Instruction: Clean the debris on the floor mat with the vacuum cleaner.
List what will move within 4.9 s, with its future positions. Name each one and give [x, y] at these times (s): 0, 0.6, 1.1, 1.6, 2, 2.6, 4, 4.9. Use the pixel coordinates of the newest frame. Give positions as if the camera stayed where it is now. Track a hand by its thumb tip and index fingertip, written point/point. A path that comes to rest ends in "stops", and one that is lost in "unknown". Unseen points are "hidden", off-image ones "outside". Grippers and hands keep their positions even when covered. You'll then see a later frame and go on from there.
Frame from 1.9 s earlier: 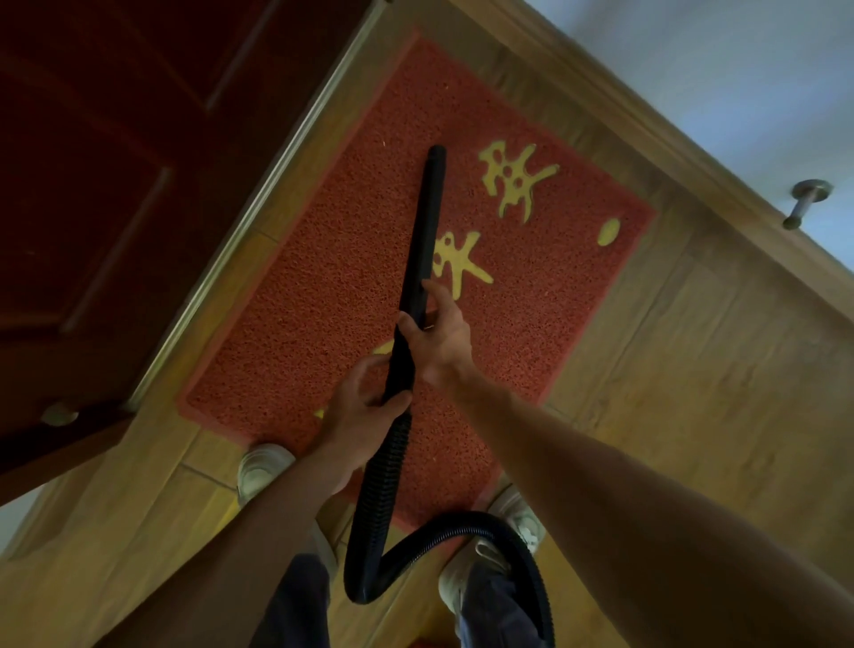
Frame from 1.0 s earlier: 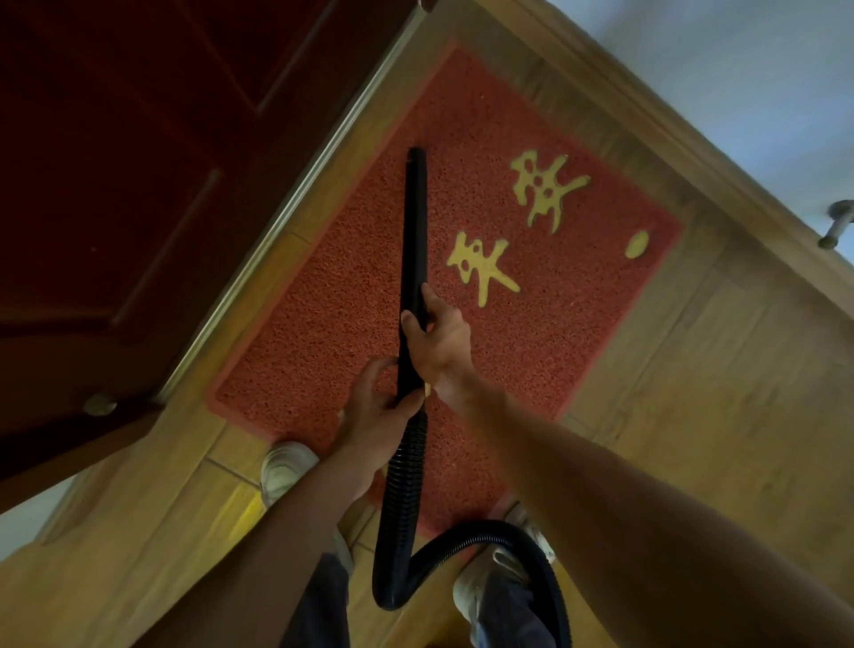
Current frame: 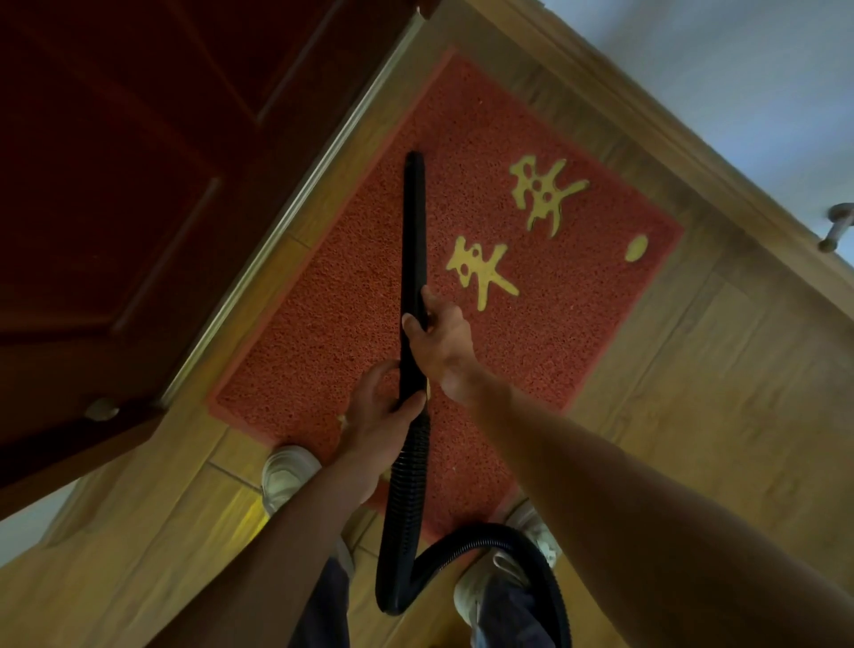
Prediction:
black vacuum wand with hose: [414, 294] [425, 282] [472, 248] [491, 271] [544, 305] [591, 359] [545, 447] [481, 460]
left hand: [424, 393]/[414, 363] [433, 380]/[424, 349] [472, 341]/[460, 312] [483, 360]/[474, 329] [515, 395]/[513, 364] [554, 442]/[554, 407] [506, 544]/[514, 503] [444, 586]/[447, 536]
right hand: [412, 313]/[427, 283] [420, 298]/[437, 270] [462, 262]/[476, 241] [481, 282]/[490, 267] [529, 317]/[532, 309] [573, 369]/[574, 363] [529, 456]/[531, 447] [466, 477]/[481, 444]

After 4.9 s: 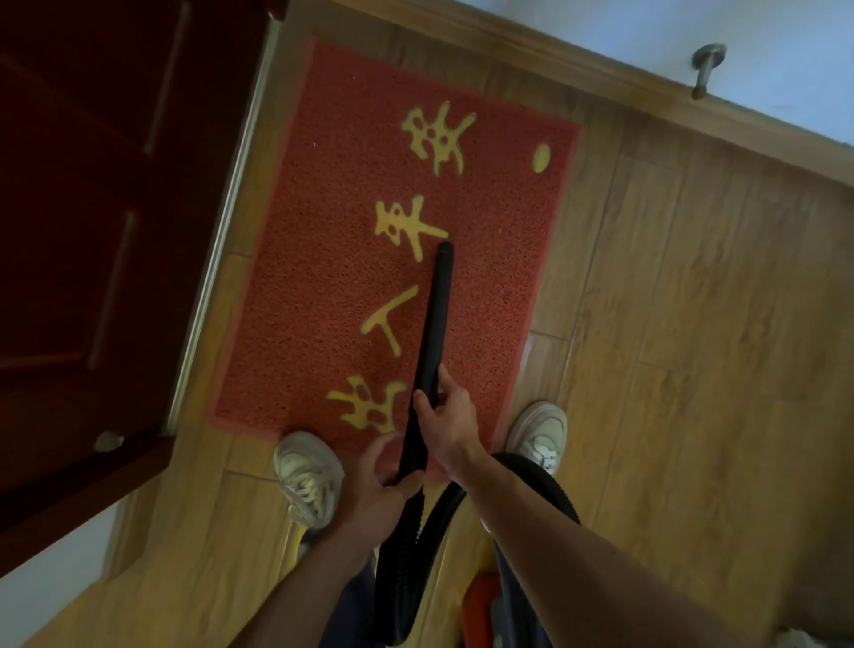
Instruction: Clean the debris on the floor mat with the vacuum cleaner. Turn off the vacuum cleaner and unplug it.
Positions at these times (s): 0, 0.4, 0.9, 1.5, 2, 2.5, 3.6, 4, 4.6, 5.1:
black vacuum wand with hose: [428, 371] [404, 397] [392, 409] [395, 382] [422, 409] [537, 468] outside outside outside outside
left hand: [421, 478]/[414, 440] [403, 499]/[393, 461] [390, 530]/[379, 486] [376, 510]/[375, 466] [402, 540]/[395, 488] [484, 612]/[493, 544] outside outside outside outside
right hand: [421, 390]/[431, 362] [396, 416]/[407, 384] [383, 433]/[394, 397] [383, 408]/[410, 369] [411, 437]/[435, 399] [515, 509]/[552, 471] outside outside outside outside

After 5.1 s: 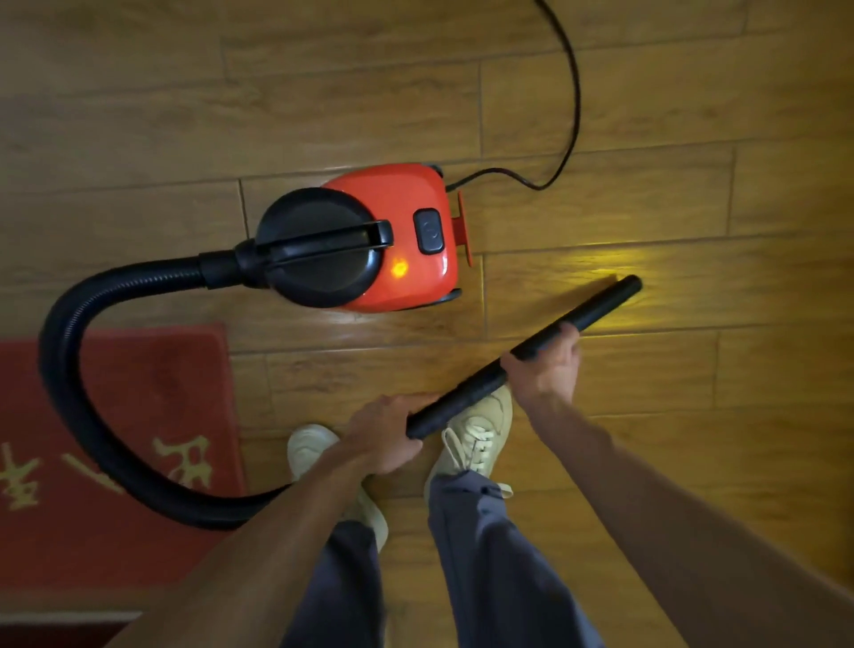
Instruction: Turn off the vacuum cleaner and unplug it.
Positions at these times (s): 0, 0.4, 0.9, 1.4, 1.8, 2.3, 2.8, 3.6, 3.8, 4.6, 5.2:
black vacuum wand with hose: [524, 351] [461, 374] [454, 371] [473, 385] [463, 371] [462, 341] [451, 352] stops
left hand: [419, 438]/[441, 390] [403, 424]/[422, 375] [390, 419]/[407, 367] [383, 429]/[396, 384] [386, 410]/[401, 372] [385, 390]/[389, 365] [329, 488]/[314, 417] unknown
right hand: [502, 357]/[556, 328] [387, 276]/[423, 207] [377, 285]/[412, 218] [485, 355]/[526, 369] [486, 345]/[494, 354] [470, 351]/[487, 350] [400, 468]/[400, 390] unknown

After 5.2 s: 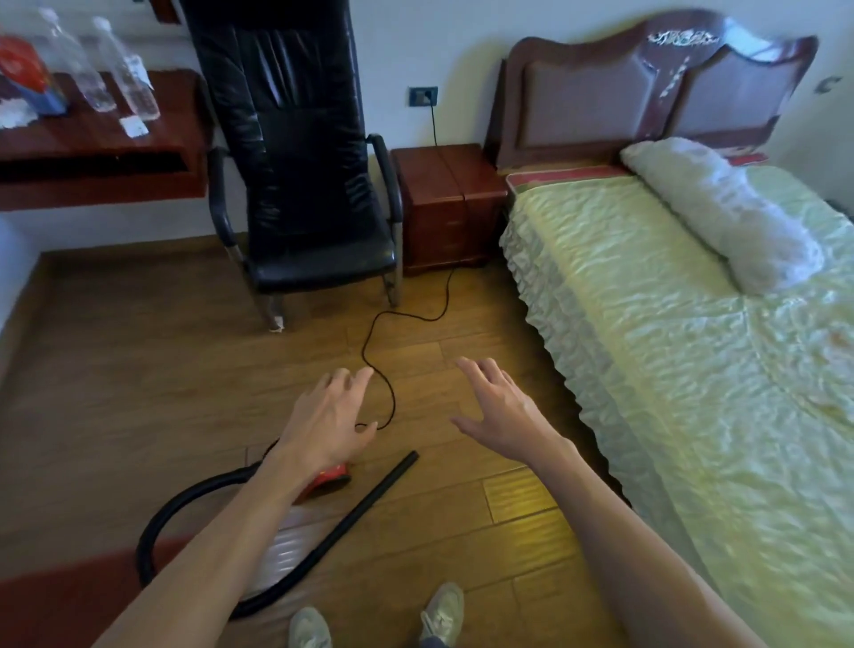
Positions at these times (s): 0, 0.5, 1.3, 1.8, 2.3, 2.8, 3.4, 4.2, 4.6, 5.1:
black power cord with plug: [444, 307] [444, 307] [444, 307] [444, 307] [444, 307] [444, 307] [444, 307] [444, 307] [434, 116] [437, 118]
left hand: [383, 415]/[372, 357] [456, 363]/[448, 307] [493, 239]/[491, 206] [531, 193]/[524, 167] [514, 163]/[503, 142] [474, 126]/[465, 110] [453, 99]/[441, 90] [442, 113]/[431, 108] [438, 119]/[433, 118] [439, 118]/[434, 116]
right hand: [448, 414]/[456, 349] [528, 370]/[538, 315] [543, 255]/[556, 221] [566, 200]/[570, 171] [557, 163]/[557, 141] [510, 116]/[511, 100] [477, 75]/[474, 62] [435, 95]/[437, 96] [427, 94]/[433, 97] [428, 95]/[432, 99]

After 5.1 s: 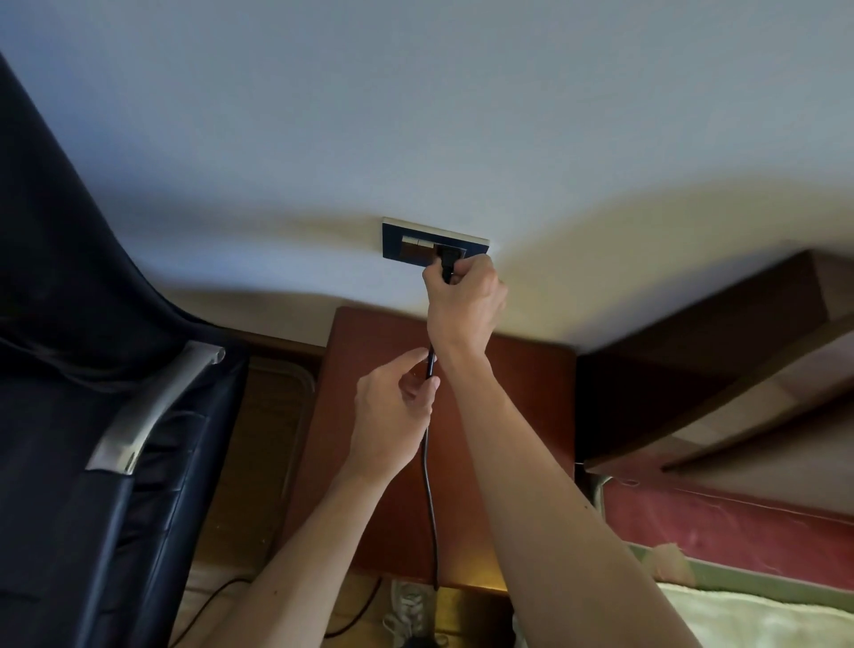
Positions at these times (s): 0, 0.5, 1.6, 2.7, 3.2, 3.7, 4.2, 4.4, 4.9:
black power cord with plug: [431, 363] [406, 429] outside hidden hidden hidden hidden hidden hidden
left hand: [435, 373]/[428, 347] [410, 450]/[414, 431] outside unknown
right hand: [442, 260]/[452, 276] [413, 333]/[425, 349] unknown

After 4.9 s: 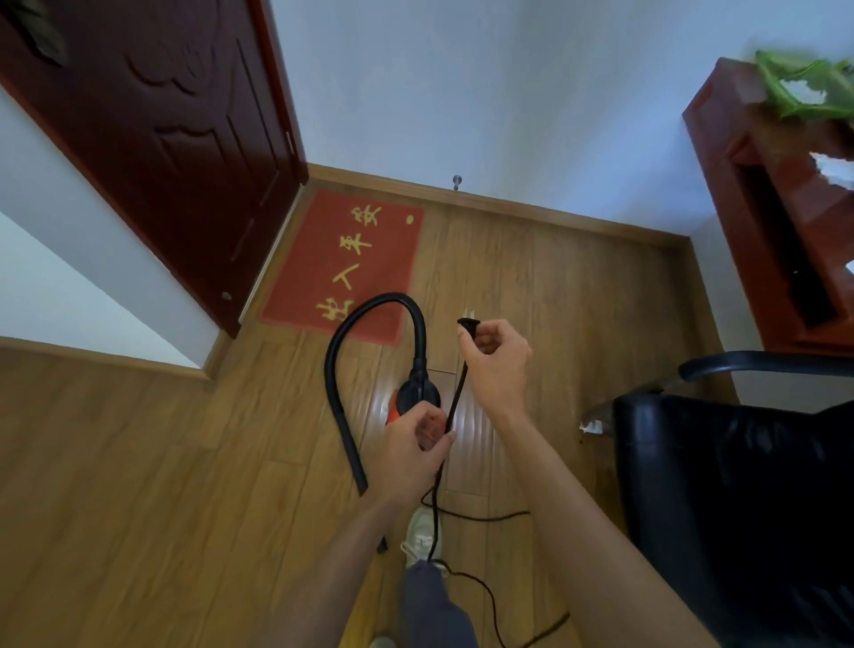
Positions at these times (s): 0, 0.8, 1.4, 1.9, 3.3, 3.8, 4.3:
black power cord with plug: [458, 393] [433, 351] [396, 357] [413, 363] [422, 387] stops
left hand: [454, 433]/[449, 427] [434, 380]/[432, 372] [393, 380]/[388, 378] [408, 385]/[407, 387] [419, 410]/[412, 406] stops
right hand: [464, 327]/[469, 333] [430, 304]/[436, 311] [405, 314]/[411, 317] [417, 329]/[422, 332] [421, 359]/[426, 359] [422, 368]/[428, 370] [422, 384]/[431, 385]

